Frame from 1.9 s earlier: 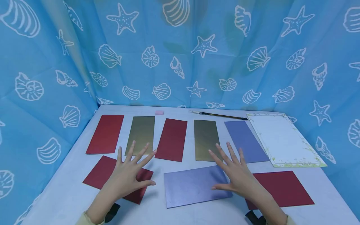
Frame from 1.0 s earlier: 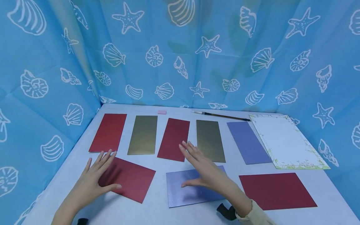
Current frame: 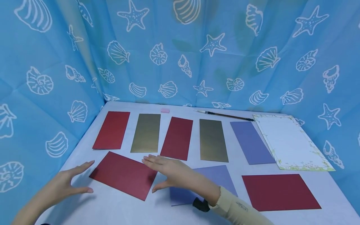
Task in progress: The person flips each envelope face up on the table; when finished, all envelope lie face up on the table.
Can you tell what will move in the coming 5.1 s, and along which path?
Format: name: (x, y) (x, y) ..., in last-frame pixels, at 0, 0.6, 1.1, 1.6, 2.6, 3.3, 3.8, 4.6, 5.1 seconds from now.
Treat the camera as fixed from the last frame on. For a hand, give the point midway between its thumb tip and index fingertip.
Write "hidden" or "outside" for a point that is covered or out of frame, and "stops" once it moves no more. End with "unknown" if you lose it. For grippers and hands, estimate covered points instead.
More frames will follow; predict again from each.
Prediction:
left hand: (102, 174) (107, 170) (111, 172) (109, 173) (107, 173) (105, 169) (98, 169) (92, 162) (93, 163)
right hand: (151, 173) (153, 182) (153, 185) (153, 185) (152, 187) (145, 183) (145, 180) (151, 166) (152, 165)

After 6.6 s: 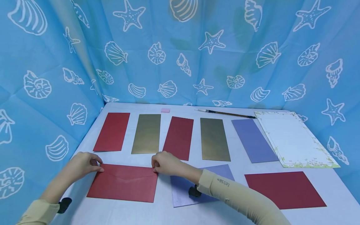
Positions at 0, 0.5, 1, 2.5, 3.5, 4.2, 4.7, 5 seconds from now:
left hand: (110, 167) (109, 171) (109, 191) (152, 196) (178, 197) (185, 190) (184, 193) (182, 193)
right hand: (158, 167) (161, 173) (156, 198) (181, 207) (218, 194) (232, 187) stops

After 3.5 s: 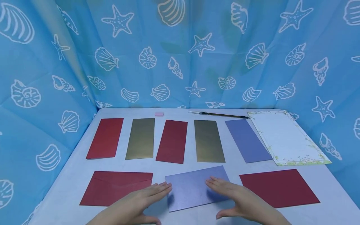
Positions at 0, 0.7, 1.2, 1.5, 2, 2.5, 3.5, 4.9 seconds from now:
left hand: (172, 201) (180, 193) (179, 196) (177, 196) (176, 197) (174, 195) (169, 188) (174, 176)
right hand: (212, 196) (226, 188) (226, 190) (226, 190) (227, 190) (227, 191) (230, 184) (236, 177)

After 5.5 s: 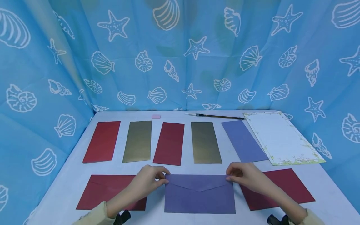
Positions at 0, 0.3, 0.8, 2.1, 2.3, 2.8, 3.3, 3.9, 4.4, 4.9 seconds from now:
left hand: (172, 177) (172, 177) (172, 177) (175, 207) (174, 209) (173, 206) (177, 202) (213, 208) (242, 207) (257, 208)
right hand: (227, 175) (225, 175) (223, 176) (223, 206) (223, 208) (221, 206) (225, 203) (243, 192) (265, 189) (287, 185)

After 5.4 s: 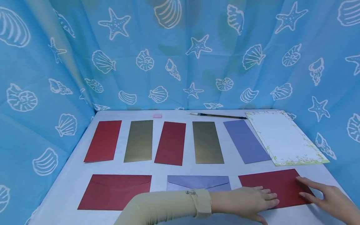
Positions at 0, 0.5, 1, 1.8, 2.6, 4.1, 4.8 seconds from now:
left hand: (272, 210) (264, 208) (259, 209) (256, 209) (262, 208) (248, 207) (249, 191)
right hand: (296, 185) (297, 187) (297, 188) (299, 191) (300, 195) (299, 200) (308, 194)

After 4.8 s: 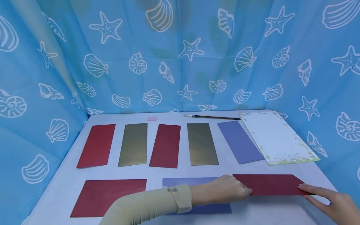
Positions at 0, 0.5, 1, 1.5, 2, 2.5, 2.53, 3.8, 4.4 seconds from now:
dark red envelope: (272, 184) (276, 181) (277, 187) (274, 189) (269, 191) (269, 192) stops
left hand: (244, 191) (248, 183) (248, 180) (243, 173) (238, 172) (236, 173) (236, 173) (240, 204) (241, 205)
right hand: (300, 192) (309, 183) (309, 173) (299, 173) (288, 174) (284, 176) (283, 176) (279, 204) (281, 206)

